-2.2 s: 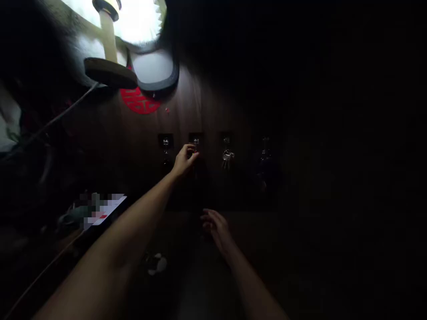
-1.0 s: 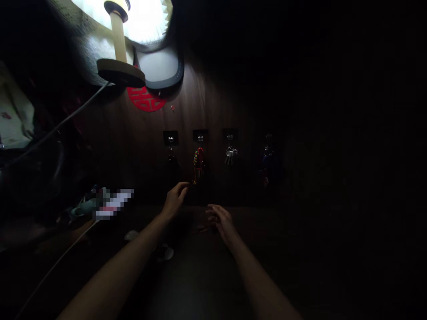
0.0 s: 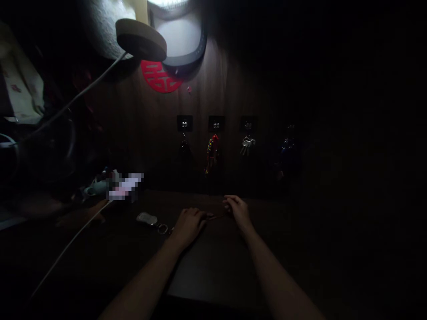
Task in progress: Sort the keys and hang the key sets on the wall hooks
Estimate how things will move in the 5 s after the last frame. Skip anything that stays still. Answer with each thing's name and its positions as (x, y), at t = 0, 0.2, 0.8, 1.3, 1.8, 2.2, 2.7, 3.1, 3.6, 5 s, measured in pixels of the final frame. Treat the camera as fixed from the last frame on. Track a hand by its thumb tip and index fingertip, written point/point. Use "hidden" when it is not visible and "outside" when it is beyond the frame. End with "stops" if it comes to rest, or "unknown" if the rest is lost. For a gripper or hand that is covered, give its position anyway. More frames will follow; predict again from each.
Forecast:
keychain with reddish-brown strap: (211, 216) (211, 216) (212, 216) (212, 211) (207, 205) (204, 210) (196, 212) (187, 190) (204, 149) (216, 146)
left hand: (205, 222)/(209, 215) (206, 224)/(208, 216) (199, 217)/(200, 218) (193, 214)/(193, 216) (196, 210)/(201, 205) (203, 213)/(204, 208) (191, 201)/(192, 201) (188, 179)/(187, 183) (205, 143)/(205, 147) (212, 144)/(216, 137)
right hand: (226, 198)/(225, 197) (226, 205)/(221, 202) (228, 212)/(223, 210) (222, 201)/(222, 197) (217, 206)/(212, 198) (206, 212)/(202, 203) (214, 206)/(210, 200) (223, 208)/(217, 204) stops

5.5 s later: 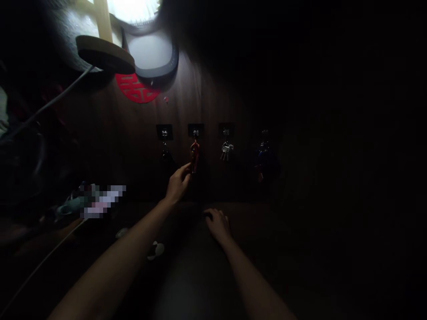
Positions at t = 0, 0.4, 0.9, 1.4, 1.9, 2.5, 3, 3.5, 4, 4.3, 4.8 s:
key set with white fob and round tags: (152, 248) (152, 248) (152, 248) (152, 248) (159, 239) (185, 232) (187, 227) (188, 230) (187, 224) (187, 223) (182, 224)
left hand: (190, 175)/(192, 163) (180, 198)/(185, 192) (154, 216)/(160, 214) (138, 243)/(147, 232) (156, 234)/(159, 228) (183, 221)/(186, 209) (184, 223)/(189, 215) (179, 218)/(182, 211) (181, 219)/(184, 218) (180, 218)/(182, 219) (175, 215)/(177, 216)
right hand: (208, 218)/(203, 214) (208, 218)/(203, 214) (208, 218)/(203, 215) (207, 217)/(203, 215) (207, 217)/(202, 216) (202, 215)/(196, 214) (192, 223)/(188, 222) (191, 216)/(190, 219) (189, 215)/(191, 216) (188, 215)/(190, 216) (192, 214)/(192, 217)

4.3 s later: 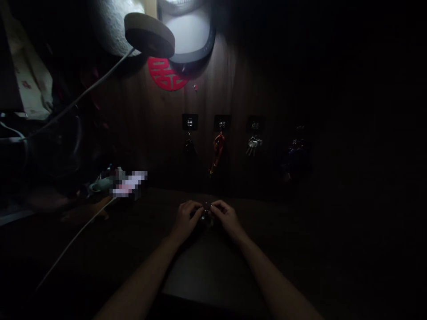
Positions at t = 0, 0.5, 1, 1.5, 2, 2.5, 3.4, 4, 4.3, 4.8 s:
key set with white fob and round tags: (207, 214) (203, 214) (190, 172) (192, 148) (192, 153) stops
left hand: (202, 209)/(204, 209) (197, 205)/(199, 206) (184, 162)/(185, 165) (186, 131)/(186, 134) (185, 137)/(185, 141) (185, 182)/(186, 185) (199, 237)/(201, 241) (157, 216)/(155, 180) (159, 212)/(157, 180) (174, 186)/(180, 175)
right hand: (211, 206)/(211, 208) (214, 206)/(212, 209) (215, 212)/(212, 214) (215, 212)/(211, 214) (215, 212)/(211, 214) (215, 212)/(212, 214) (214, 231)/(212, 232) (291, 231)/(280, 190) (275, 224)/(269, 188) (222, 232)/(218, 228)

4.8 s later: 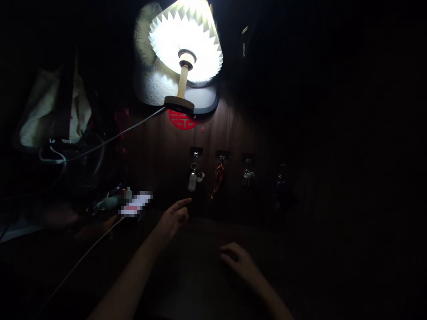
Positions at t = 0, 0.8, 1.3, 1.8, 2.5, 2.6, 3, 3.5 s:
key set with white fob and round tags: (194, 179) (197, 171) (194, 179) (188, 177) (178, 198) (177, 200) (185, 245) (185, 245)
left hand: (187, 209)/(190, 200) (202, 169)/(193, 168) (199, 171)/(198, 171) (196, 167)/(196, 169) unknown
right hand: (223, 254)/(219, 251) (221, 250)/(215, 246) (202, 168)/(194, 158) (206, 167)/(195, 159) (207, 169)/(197, 160) (205, 169)/(196, 161) (236, 177)/(230, 168) (236, 172)/(227, 163)

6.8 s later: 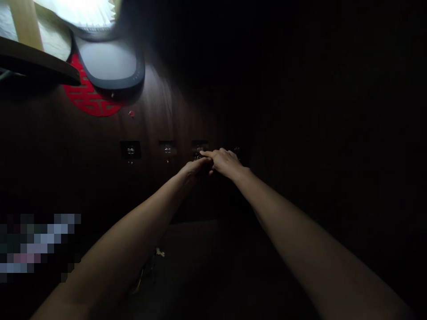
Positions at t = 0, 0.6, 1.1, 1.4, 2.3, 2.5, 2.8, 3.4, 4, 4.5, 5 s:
bunch of silver keys: (199, 161) (151, 240) stops
key set with dark blue charm: (237, 173) (237, 173) (238, 169) (237, 168) (191, 259) (179, 287) outside (186, 270) (182, 267) stops
left hand: (214, 158)/(211, 159) (187, 221)/(184, 209) (252, 166)/(247, 168) (250, 168)/(245, 167) (197, 233)/(193, 230) (168, 241)/(169, 232) (96, 316)/(107, 307) (93, 319)/(105, 314) (89, 289)/(80, 317) (70, 255)/(94, 279) (69, 262)/(96, 281)
right hand: (211, 163)/(201, 153) (249, 176)/(245, 162) (249, 181)/(239, 173) (252, 167)/(242, 156) (244, 187)/(235, 166) (230, 225)/(218, 205) outside/(155, 315) (192, 250)/(189, 250) (194, 240)/(203, 258) (215, 232)/(206, 265) (212, 233)/(206, 261)

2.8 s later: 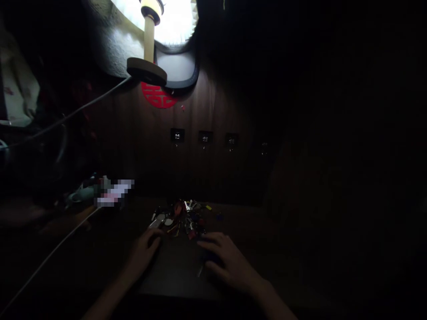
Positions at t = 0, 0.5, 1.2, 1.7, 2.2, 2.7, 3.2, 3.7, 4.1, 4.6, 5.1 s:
black key set: (162, 211) (162, 211) (162, 211) (162, 211) (162, 211) (162, 211) (168, 210) (164, 208) (159, 204) (172, 209) (174, 217)
key set with dark blue charm: (206, 252) (216, 227) (216, 221) stops
left hand: (161, 236)/(166, 234) (161, 236)/(165, 237) (160, 217)/(152, 234) (148, 196)/(159, 215) (147, 200)/(159, 217) (150, 209)/(151, 199) (164, 214)/(164, 209) (161, 203)/(163, 206) (156, 198)/(158, 199) (170, 204)/(171, 206) (174, 208)/(174, 212)
right hand: (209, 263)/(199, 243) (221, 215)/(217, 216) (225, 207)/(229, 222) (243, 204)/(233, 224) (240, 204)/(233, 223) (232, 213)/(229, 207) (231, 215)/(228, 207) (224, 216)/(221, 210) (193, 211)/(187, 209) (182, 212)/(181, 216) (181, 214)/(181, 213)

